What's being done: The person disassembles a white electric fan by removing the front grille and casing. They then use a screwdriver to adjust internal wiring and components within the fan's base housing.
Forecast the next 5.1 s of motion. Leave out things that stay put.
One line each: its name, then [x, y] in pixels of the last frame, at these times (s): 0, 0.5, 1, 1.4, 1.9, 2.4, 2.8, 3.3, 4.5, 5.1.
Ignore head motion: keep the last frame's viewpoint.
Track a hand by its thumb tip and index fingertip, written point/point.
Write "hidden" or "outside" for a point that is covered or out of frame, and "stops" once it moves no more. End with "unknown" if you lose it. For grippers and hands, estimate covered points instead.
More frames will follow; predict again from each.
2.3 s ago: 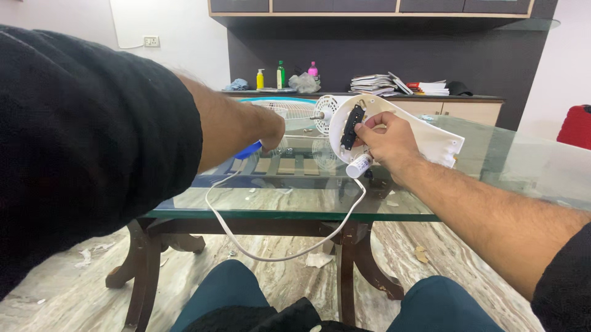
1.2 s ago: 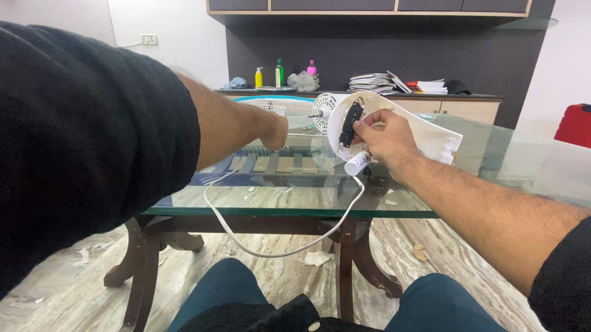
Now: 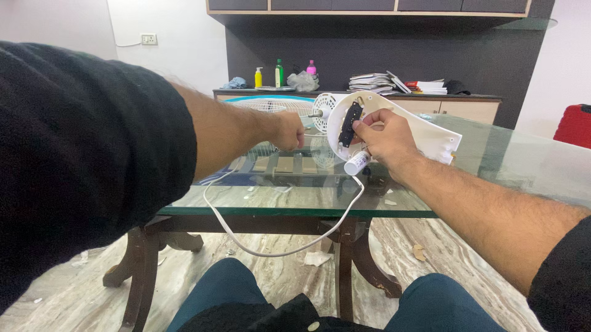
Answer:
left hand: [273, 157]/[271, 152] [293, 158]/[291, 156] [314, 135]/[315, 138] [341, 149]/[339, 148] [337, 146]/[335, 141] [336, 148]/[338, 144] [341, 151]/[339, 148] stops

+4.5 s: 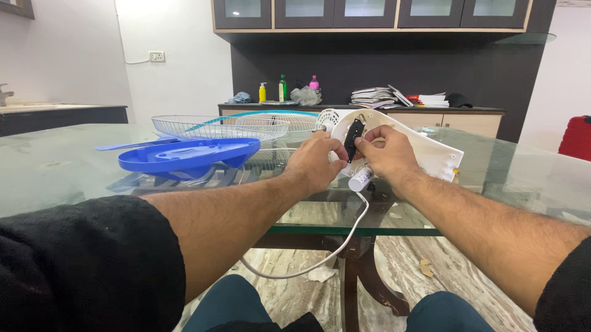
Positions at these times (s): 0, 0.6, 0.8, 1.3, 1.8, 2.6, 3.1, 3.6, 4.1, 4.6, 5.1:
left hand: [344, 167]/[342, 165] [344, 169]/[342, 165] [343, 167]/[338, 162] [344, 164]/[326, 132] [345, 170]/[330, 146] [347, 167]/[333, 149] [345, 166]/[338, 151] [345, 157]/[343, 155] [346, 153]/[342, 152] [349, 155]/[341, 155] [348, 155]/[340, 158]
right hand: [358, 142]/[362, 143] [358, 142]/[362, 143] [357, 141]/[363, 143] [357, 142]/[363, 143] [356, 144]/[360, 144] [364, 153]/[362, 146] [351, 167]/[355, 162] [338, 170]/[350, 173] stops

